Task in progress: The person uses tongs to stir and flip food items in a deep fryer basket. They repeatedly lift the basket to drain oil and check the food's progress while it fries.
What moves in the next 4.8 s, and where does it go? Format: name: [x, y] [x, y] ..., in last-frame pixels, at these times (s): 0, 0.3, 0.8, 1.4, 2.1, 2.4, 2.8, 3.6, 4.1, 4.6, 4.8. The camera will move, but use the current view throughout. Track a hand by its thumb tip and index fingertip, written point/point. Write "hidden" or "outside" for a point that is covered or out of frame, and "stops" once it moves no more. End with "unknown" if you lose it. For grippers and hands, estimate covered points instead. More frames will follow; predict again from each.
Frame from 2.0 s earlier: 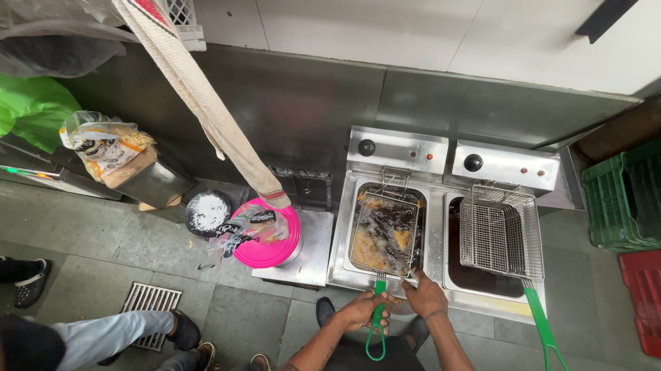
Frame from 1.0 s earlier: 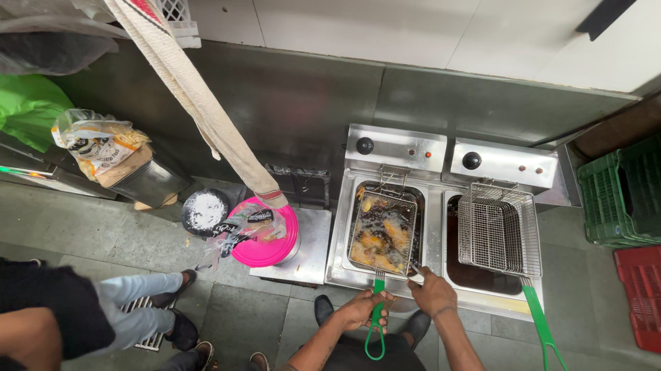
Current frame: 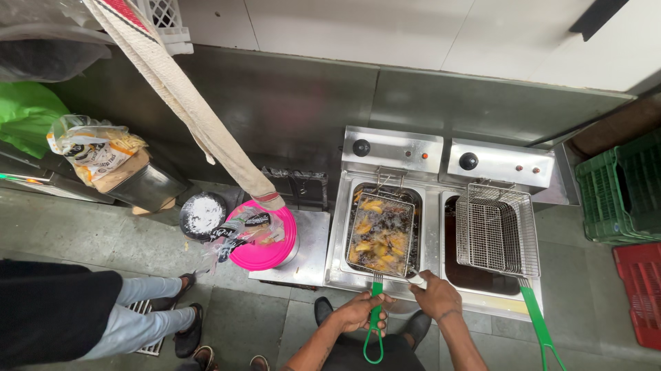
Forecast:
metal tongs: [411, 273] [412, 261] [398, 267] [404, 261] [413, 262] [417, 262] [415, 257] [410, 256] [410, 253] [410, 275] [409, 268]
wire fryer basket with green handle: [380, 240] [381, 240] [381, 240] [383, 239] [397, 241] [396, 243] [399, 245] [390, 250] [377, 243] [373, 240] [371, 241]
left hand: [382, 295]/[390, 303] [382, 295]/[390, 302] [383, 294]/[389, 302] [380, 294]/[389, 299] [388, 293]/[386, 295] [385, 294]/[382, 296] [388, 295]/[386, 296] [389, 300]/[387, 301] [382, 294]/[383, 298] [379, 296]/[379, 303] [378, 296]/[377, 305]
right hand: [410, 287]/[421, 274] [418, 281]/[435, 276] [404, 284]/[415, 281] [410, 280]/[421, 272] [416, 265]/[419, 255] [427, 265]/[426, 249] [421, 258]/[426, 242] [411, 264]/[419, 255] [409, 262]/[413, 255] [407, 282]/[421, 269] [407, 271]/[422, 261]

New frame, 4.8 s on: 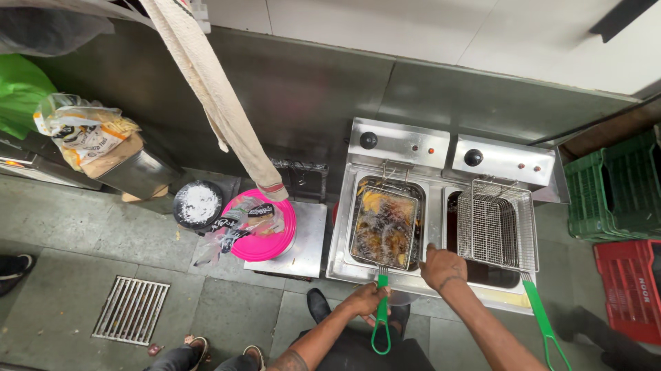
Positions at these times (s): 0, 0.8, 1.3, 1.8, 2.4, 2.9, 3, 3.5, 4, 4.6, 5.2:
metal tongs: [421, 260] [421, 248] [418, 249] [403, 251] [401, 255] [389, 240] [384, 240] [376, 203] [368, 188] [364, 189] [371, 189]
left hand: [388, 287]/[386, 296] [386, 289]/[383, 298] [386, 287]/[383, 297] [387, 287]/[383, 295] [388, 286]/[382, 295] [385, 285]/[381, 293] [381, 283]/[379, 292] [371, 299]/[368, 299] [362, 295]/[360, 296] stops
right hand: [419, 263]/[433, 253] [418, 252]/[431, 242] [412, 252]/[427, 250] [419, 282]/[404, 284] [408, 282]/[405, 293] [396, 260]/[393, 263] [392, 256]/[390, 261] [377, 203]/[377, 212] [370, 181]/[375, 190] [363, 187]/[368, 191] [376, 186]/[381, 191]

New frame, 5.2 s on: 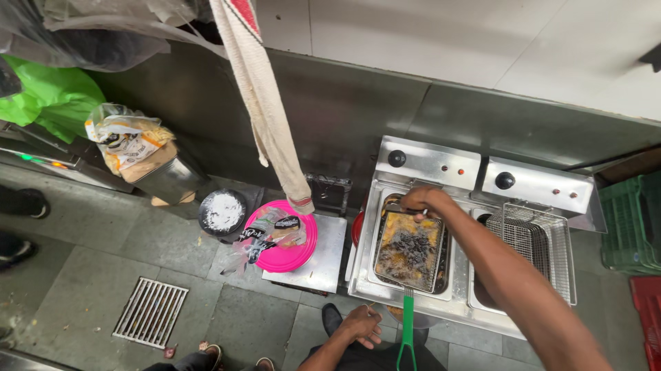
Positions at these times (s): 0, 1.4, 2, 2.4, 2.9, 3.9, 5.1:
metal tongs: [399, 209] [462, 277] [448, 276] [457, 280] [571, 268] [453, 217] [443, 194]
right hand: [403, 207]/[408, 213] [466, 279]/[490, 296] [449, 273]/[460, 281] [463, 281]/[475, 289] [608, 304]/[595, 294] [449, 217]/[473, 219] [462, 209]/[450, 193]

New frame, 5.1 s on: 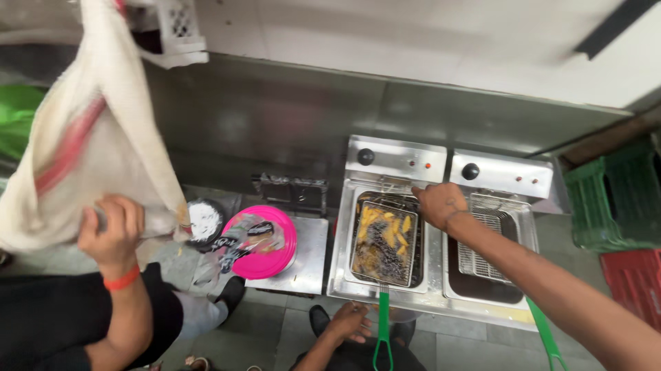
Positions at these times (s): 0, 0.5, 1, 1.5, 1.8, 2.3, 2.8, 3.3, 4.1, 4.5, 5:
metal tongs: [409, 191] [389, 188] [384, 194] [446, 206] [540, 243] [428, 221] [374, 202] [358, 205] [468, 209] [531, 243] [640, 308]
left hand: [368, 309]/[366, 310] [359, 311]/[359, 315] [359, 310]/[359, 314] [364, 311]/[364, 311] [367, 308]/[367, 309] [364, 306]/[363, 309] [351, 304]/[352, 306] [347, 305]/[348, 308] [369, 312]/[369, 315] [397, 298]/[386, 286] [498, 337]/[488, 331]
right hand: [427, 204]/[416, 189] [402, 202]/[391, 186] [396, 205]/[392, 198] [470, 225]/[479, 209] [556, 263]/[571, 251] [446, 226]/[473, 246] [376, 203]/[391, 210] [358, 193]/[370, 202] [498, 216]/[523, 233] [558, 255]/[582, 277] outside

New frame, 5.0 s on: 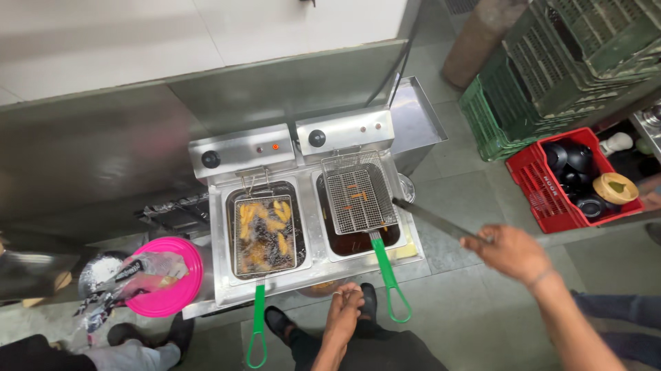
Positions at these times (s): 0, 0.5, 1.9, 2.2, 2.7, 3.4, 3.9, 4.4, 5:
metal tongs: [442, 224] [408, 245] [413, 211] [351, 219] [314, 215] [320, 213] [319, 206] [323, 208] [329, 210]
left hand: [357, 292]/[356, 288] [373, 278]/[384, 281] [396, 287]/[403, 286] [402, 285]/[409, 284] [403, 283]/[407, 283] [399, 285]/[404, 286] stops
right hand: [462, 243]/[480, 251] [422, 263]/[435, 252] [443, 231]/[457, 239] [375, 227]/[396, 233] [315, 208]/[328, 209] [324, 208]/[329, 212] [326, 198]/[339, 203] [326, 195]/[336, 202] [339, 202]/[360, 201]

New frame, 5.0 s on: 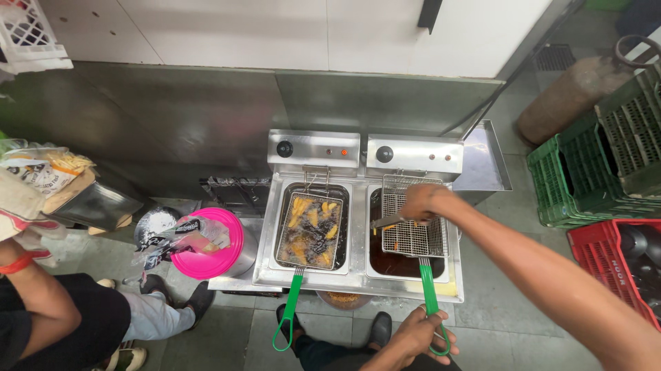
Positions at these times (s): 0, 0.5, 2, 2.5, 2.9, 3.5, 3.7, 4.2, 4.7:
metal tongs: [389, 221] [438, 214] [322, 263] [306, 218] [325, 253] [328, 254] [325, 261] [325, 268] [313, 265]
left hand: [441, 314]/[441, 316] [438, 315]/[438, 320] [299, 313]/[298, 312] [297, 320]/[295, 320] [287, 312]/[287, 311] [290, 318]/[289, 322] [288, 317]/[288, 318] [296, 318]/[296, 319] [292, 314]/[294, 321]
right hand: [401, 215]/[423, 220] [464, 220]/[483, 234] [320, 272]/[336, 264] [310, 239]/[324, 238] [321, 261]/[337, 258] [327, 270]/[341, 272] [327, 276]/[341, 280] [327, 281]/[342, 292] [320, 286]/[332, 278]

